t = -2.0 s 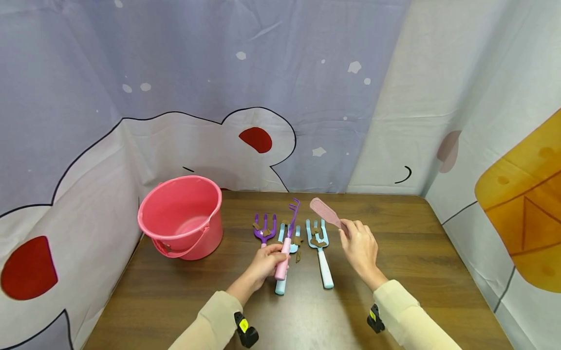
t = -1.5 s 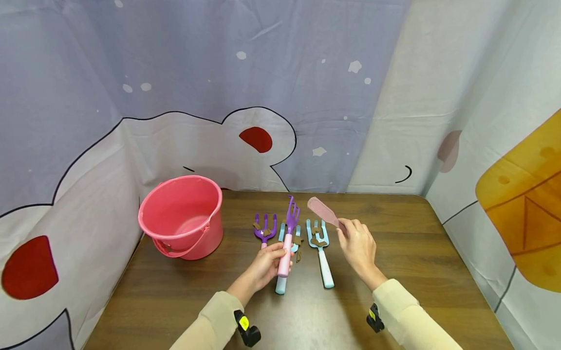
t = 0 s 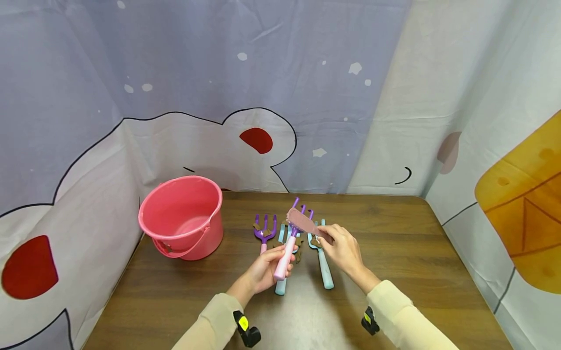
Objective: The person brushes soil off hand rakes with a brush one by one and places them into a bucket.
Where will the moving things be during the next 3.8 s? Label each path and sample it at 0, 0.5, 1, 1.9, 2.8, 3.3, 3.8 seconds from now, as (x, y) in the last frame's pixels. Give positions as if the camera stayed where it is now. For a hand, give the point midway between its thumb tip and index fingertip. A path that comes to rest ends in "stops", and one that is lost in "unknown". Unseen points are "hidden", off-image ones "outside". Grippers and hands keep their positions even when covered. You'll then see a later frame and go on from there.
pink cleaning brush: (309, 227) (314, 223) (319, 219) (321, 220) (310, 232) (311, 231) (313, 227)

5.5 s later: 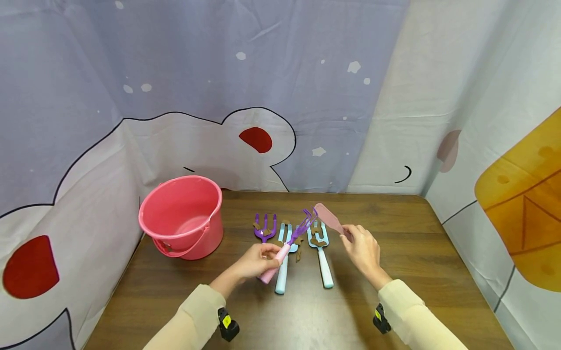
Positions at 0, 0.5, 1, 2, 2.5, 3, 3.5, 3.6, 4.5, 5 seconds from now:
purple hand rake with pink handle: (289, 243) (285, 236) (270, 221) (220, 192) (197, 192) (178, 199) (173, 206) (175, 207) (186, 217) (180, 231)
left hand: (282, 257) (275, 247) (258, 229) (208, 202) (186, 203) (169, 210) (164, 216) (165, 217) (174, 220) (174, 216)

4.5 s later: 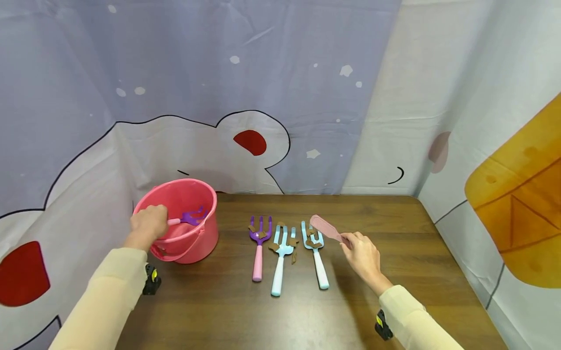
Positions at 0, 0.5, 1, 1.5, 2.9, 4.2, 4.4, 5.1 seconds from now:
purple hand rake with pink handle: (181, 221) (174, 234) stops
left hand: (168, 223) (168, 219) (172, 212) (194, 211) (250, 229) (259, 251) (259, 253) (251, 257)

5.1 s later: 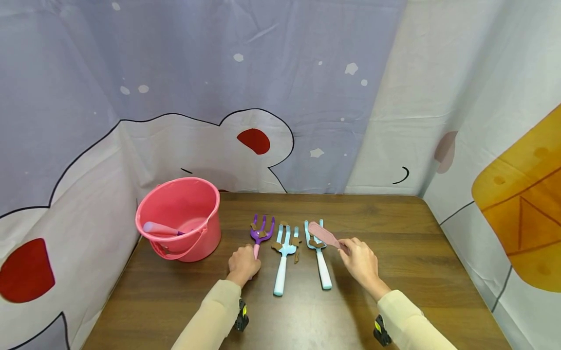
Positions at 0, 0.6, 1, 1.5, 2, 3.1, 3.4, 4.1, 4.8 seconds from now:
purple hand rake with pink handle: (258, 244) (254, 240) (258, 238) (271, 241) (278, 249) stops
pink cleaning brush: (330, 238) (330, 239) (326, 238) (311, 241) (299, 246) (303, 250) (304, 251) (310, 251) (313, 250)
left hand: (254, 256) (248, 252) (251, 249) (261, 252) (268, 257) (270, 259) stops

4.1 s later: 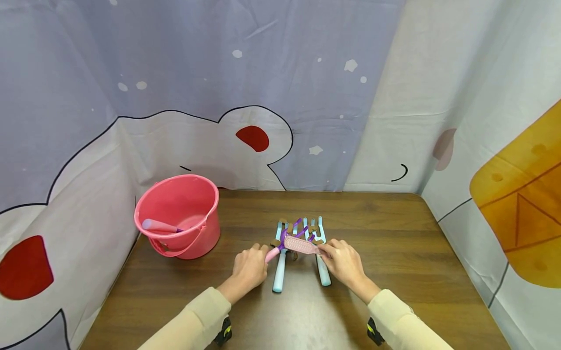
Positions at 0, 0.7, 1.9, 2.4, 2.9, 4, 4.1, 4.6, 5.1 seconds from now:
pink cleaning brush: (309, 248) (312, 247) (306, 244) (309, 241) (317, 239) (309, 247) (309, 247) (317, 251) (326, 250)
right hand: (319, 250) (323, 249) (316, 247) (319, 244) (326, 243) (320, 252) (320, 253) (327, 255) (335, 253)

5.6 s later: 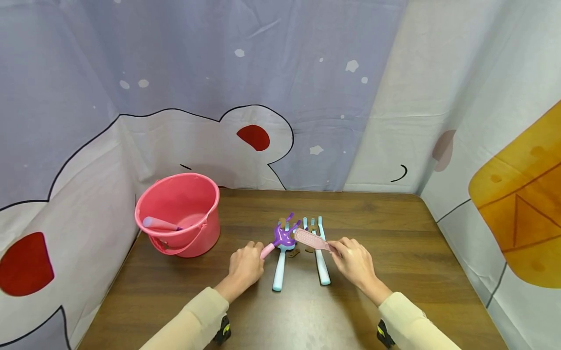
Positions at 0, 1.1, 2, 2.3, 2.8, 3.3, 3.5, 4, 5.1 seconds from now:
purple hand rake with pink handle: (273, 246) (285, 253) (281, 254) (280, 254) (280, 253) stops
pink cleaning brush: (318, 243) (304, 240) (315, 231) (322, 225) (315, 228) (299, 242) (296, 244) (301, 243) (314, 233)
left hand: (262, 254) (273, 259) (269, 263) (268, 263) (269, 261) (271, 256) stops
right hand: (329, 247) (313, 242) (324, 234) (330, 231) (325, 235) (310, 247) (307, 250) (311, 249) (323, 240)

